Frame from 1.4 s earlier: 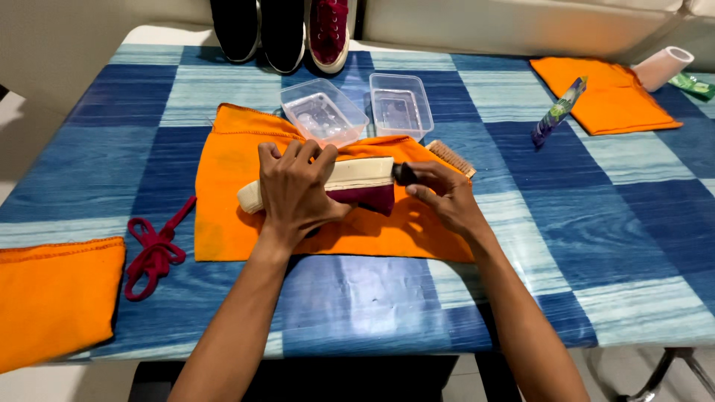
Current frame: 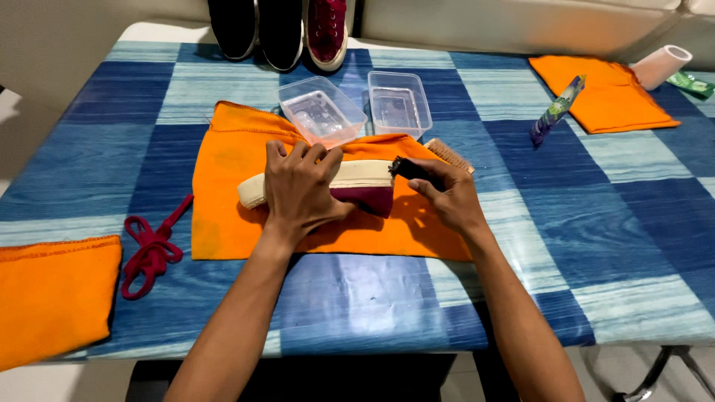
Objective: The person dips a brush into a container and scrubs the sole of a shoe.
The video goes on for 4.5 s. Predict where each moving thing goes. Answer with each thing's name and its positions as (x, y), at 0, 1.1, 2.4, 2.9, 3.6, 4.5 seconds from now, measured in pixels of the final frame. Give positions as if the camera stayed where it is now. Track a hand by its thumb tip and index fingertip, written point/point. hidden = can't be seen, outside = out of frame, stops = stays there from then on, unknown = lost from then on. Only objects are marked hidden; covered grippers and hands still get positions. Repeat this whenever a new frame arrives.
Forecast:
black cleaning brush: (416, 171) (415, 177) (413, 181) (410, 185) (416, 175) (416, 178)
left hand: (347, 188)/(334, 168) (345, 191)/(330, 163) (347, 190)/(333, 162) (349, 191)/(339, 163) (355, 203)/(330, 162) (325, 173)/(299, 163)

